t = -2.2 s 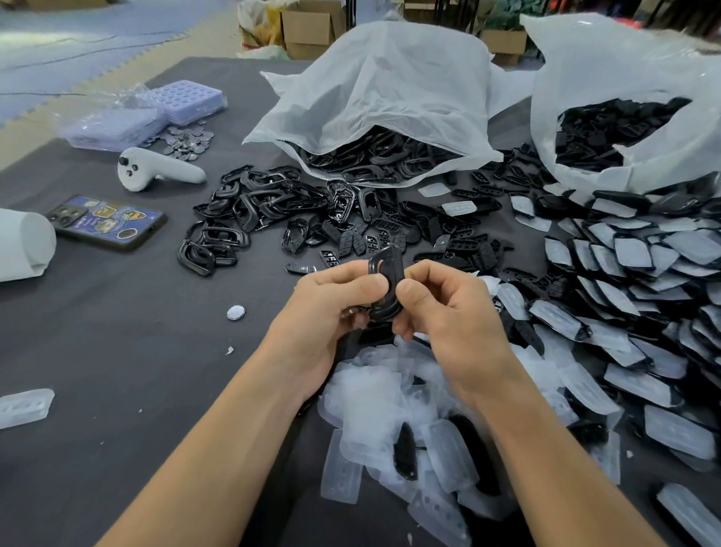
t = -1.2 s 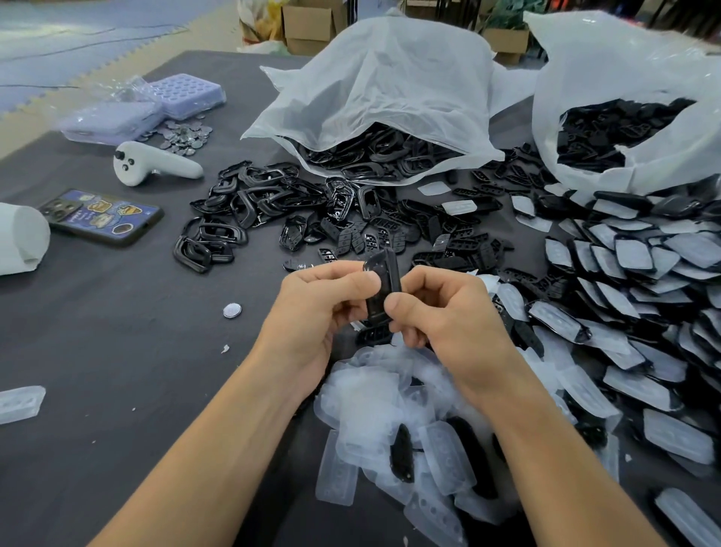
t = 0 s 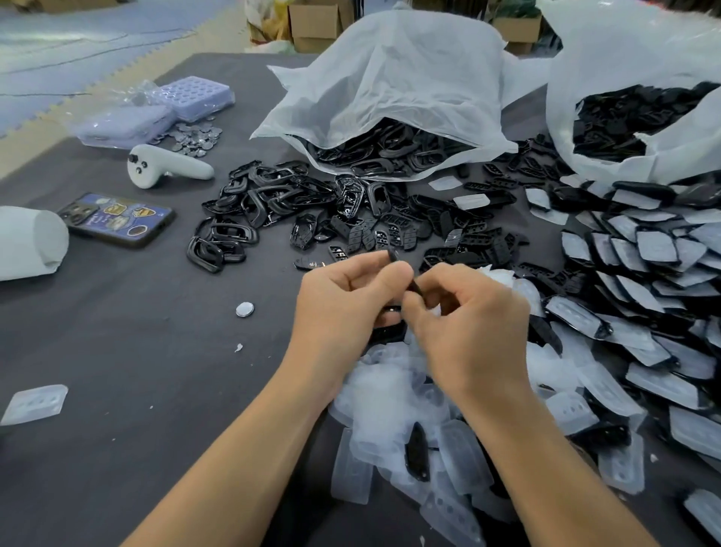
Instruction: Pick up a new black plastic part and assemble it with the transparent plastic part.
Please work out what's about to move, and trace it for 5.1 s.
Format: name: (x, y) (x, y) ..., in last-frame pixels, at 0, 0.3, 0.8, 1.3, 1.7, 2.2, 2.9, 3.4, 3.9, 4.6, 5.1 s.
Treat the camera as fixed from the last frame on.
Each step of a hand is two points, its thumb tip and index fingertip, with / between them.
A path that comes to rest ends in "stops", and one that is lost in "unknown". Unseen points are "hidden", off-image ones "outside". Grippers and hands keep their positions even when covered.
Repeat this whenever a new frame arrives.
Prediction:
black plastic key fob shell: (403, 276) (347, 260) (303, 250) (301, 243) (350, 275) (376, 299) (376, 287) (384, 285) (394, 290) (392, 288) (391, 285)
translucent plastic pad: hidden (319, 334) (319, 334) (308, 342) (396, 262) (400, 274) (404, 275) (392, 291) (395, 290) (391, 287) (390, 283)
left hand: (400, 270)/(399, 263) (339, 259)/(349, 253) (300, 253)/(304, 230) (294, 250)/(286, 230) (338, 276)/(339, 248) (377, 293)/(391, 274) (362, 278)/(380, 259) (397, 285)/(404, 270) (401, 288)/(409, 288) (384, 280)/(398, 272) (374, 279)/(389, 271)
right hand: (408, 290)/(418, 303) (400, 297)/(387, 269) (345, 313)/(340, 299) (324, 325)/(313, 328) (396, 279)/(391, 274) (392, 278)/(385, 281) (404, 265)/(394, 272) (391, 285)/(408, 295) (401, 284)/(412, 297) (396, 280)/(407, 285) (388, 292)/(391, 281)

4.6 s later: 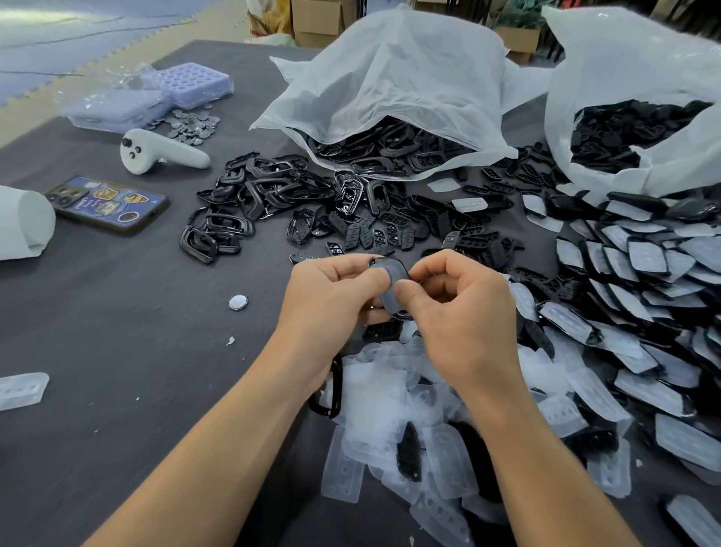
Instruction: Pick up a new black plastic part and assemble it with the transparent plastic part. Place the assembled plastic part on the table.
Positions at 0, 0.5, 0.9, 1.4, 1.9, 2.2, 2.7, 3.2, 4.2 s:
black plastic key fob shell: (391, 286) (390, 284) (401, 280) (409, 291) (408, 288) (407, 290) (522, 249) (586, 248) (586, 248)
translucent plastic pad: (391, 285) (390, 282) (400, 279) (404, 295) (404, 289) (404, 290) (518, 247) (586, 246) (586, 246)
left hand: (384, 278)/(398, 271) (374, 277)/(390, 270) (377, 278)/(383, 271) (394, 278)/(410, 270) (386, 275)/(399, 277) (375, 295)/(397, 283) (377, 277)/(385, 262) (382, 294)/(387, 274) (323, 213)/(326, 191)
right hand: (396, 279)/(408, 284) (388, 290)/(392, 280) (414, 278)/(408, 268) (406, 276)/(411, 281) (407, 291)/(402, 269) (413, 292)/(406, 270) (507, 259)/(532, 223) (427, 289)/(426, 265) (433, 279)/(416, 261)

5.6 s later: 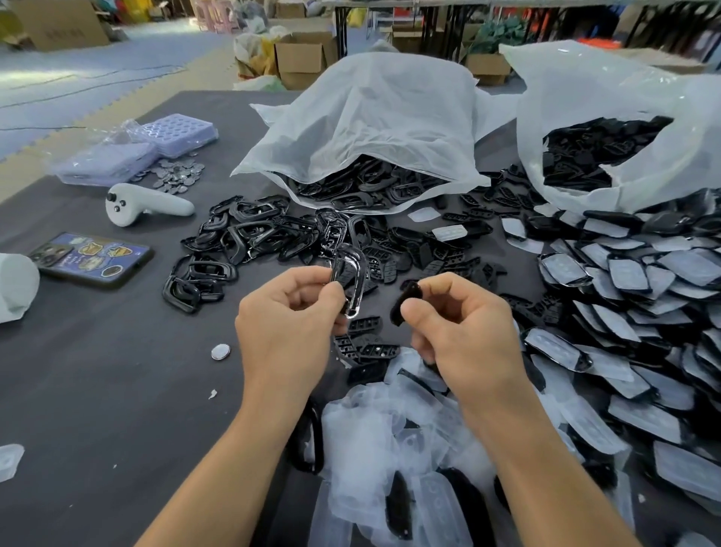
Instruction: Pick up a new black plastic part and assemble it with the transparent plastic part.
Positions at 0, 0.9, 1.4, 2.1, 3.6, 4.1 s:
black plastic oval frame: (349, 282) (387, 309) (389, 312) (386, 299) (378, 323) (391, 330)
black plastic button insert: (404, 305) (397, 289) (399, 296) (387, 297) (381, 323) (392, 330)
left hand: (334, 287)/(333, 270) (383, 307)/(389, 296) (382, 317)/(386, 306) (397, 325)/(400, 286) (379, 328)/(399, 323) (387, 340)/(393, 337)
right hand: (403, 305)/(407, 303) (394, 309)/(406, 288) (393, 319)/(397, 294) (406, 301)/(411, 308) (386, 317)/(394, 340) (393, 324)/(397, 336)

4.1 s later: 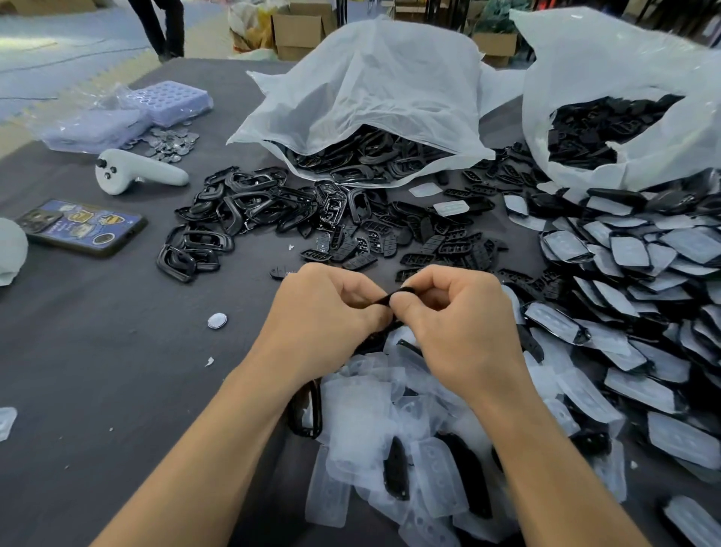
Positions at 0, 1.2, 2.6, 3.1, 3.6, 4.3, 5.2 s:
black plastic oval frame: (392, 300) (360, 281) (378, 306) (381, 314) (384, 314) (375, 312) (387, 294)
black plastic button insert: (393, 300) (360, 281) (378, 306) (381, 314) (384, 314) (375, 312) hidden
translucent plastic pad: hidden (433, 305) (416, 296) (420, 272) (402, 271) (408, 272) (391, 290)
left hand: (387, 310)/(394, 307) (357, 287)/(365, 260) (379, 294)/(393, 269) (375, 300)/(394, 284) (381, 306)/(401, 288) (373, 306)/(391, 288) (391, 283)/(394, 267)
right hand: (395, 293)/(398, 305) (421, 300)/(425, 288) (418, 274)/(414, 264) (440, 260)/(431, 255) (420, 257)/(406, 277) (417, 283)/(412, 279) (388, 281)/(402, 289)

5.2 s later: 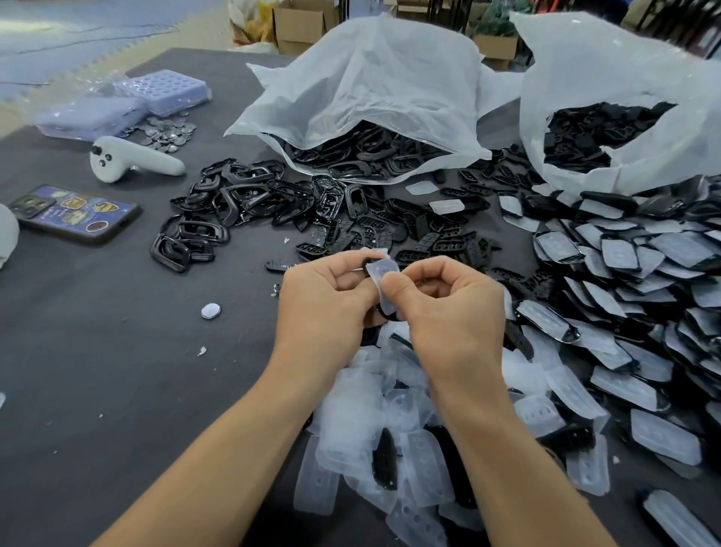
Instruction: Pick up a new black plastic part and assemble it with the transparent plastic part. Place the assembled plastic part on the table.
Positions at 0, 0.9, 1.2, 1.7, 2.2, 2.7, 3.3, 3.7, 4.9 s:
black plastic oval frame: (381, 288) (388, 286) (386, 279) (385, 285) (396, 294) (397, 287) (397, 291) (415, 281) (537, 257)
translucent plastic pad: (385, 284) (389, 285) (387, 277) (384, 283) (396, 293) (395, 286) (392, 290) (410, 280) (536, 255)
left hand: (385, 278)/(388, 261) (379, 286)/(400, 266) (376, 287)/(391, 261) (364, 277)/(379, 272) (391, 289)/(405, 278) (376, 269)/(388, 278) (380, 307)/(388, 290) (369, 268)/(373, 264) (269, 240)/(254, 198)
right hand: (382, 275)/(395, 284) (383, 272)/(409, 291) (393, 278)/(402, 281) (393, 283)/(394, 278) (398, 279)/(399, 281) (402, 290)/(390, 269) (395, 314)/(387, 279) (408, 296)/(413, 259) (399, 292)/(384, 285)

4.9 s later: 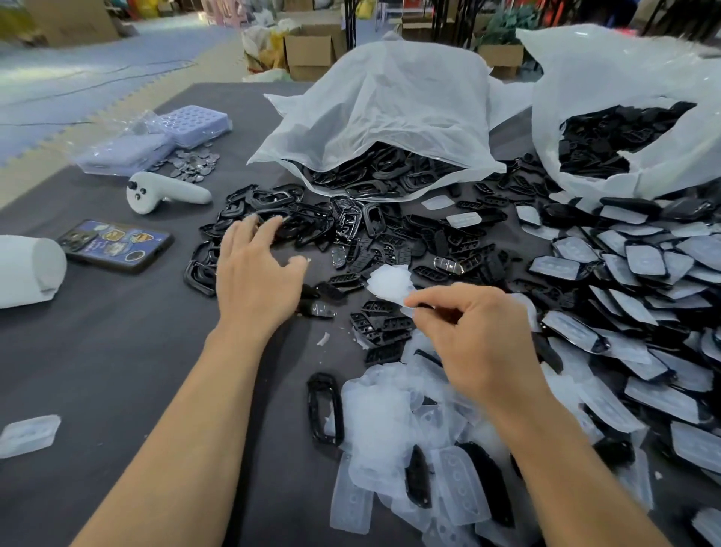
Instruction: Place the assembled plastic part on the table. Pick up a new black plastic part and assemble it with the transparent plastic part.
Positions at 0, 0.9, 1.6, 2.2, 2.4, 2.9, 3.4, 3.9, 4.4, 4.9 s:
black plastic oval frame: hidden (255, 252) (388, 260) (445, 279) (425, 292) (422, 302) (411, 276) (411, 280) (406, 286) (403, 286)
black plastic button insert: (434, 309) (437, 278) (430, 278) (454, 277) (416, 281) (424, 286) (411, 278) (409, 282) (405, 289) (401, 287)
left hand: (292, 260)/(277, 221) (251, 245)/(257, 242) (369, 273)/(392, 260) (445, 303)/(441, 260) (421, 284)/(391, 217) (423, 311)/(426, 275) (405, 284)/(406, 266) (410, 294)/(411, 287) (402, 283)/(406, 280) (401, 299)/(409, 266)
right hand: (421, 307)/(406, 302) (447, 293)/(435, 274) (445, 289)/(441, 278) (452, 282)/(447, 270) (430, 290)/(423, 282) (433, 289)/(424, 282) (439, 277)/(412, 274) (421, 295)/(408, 281) (417, 294)/(406, 282) (409, 302)/(409, 310)

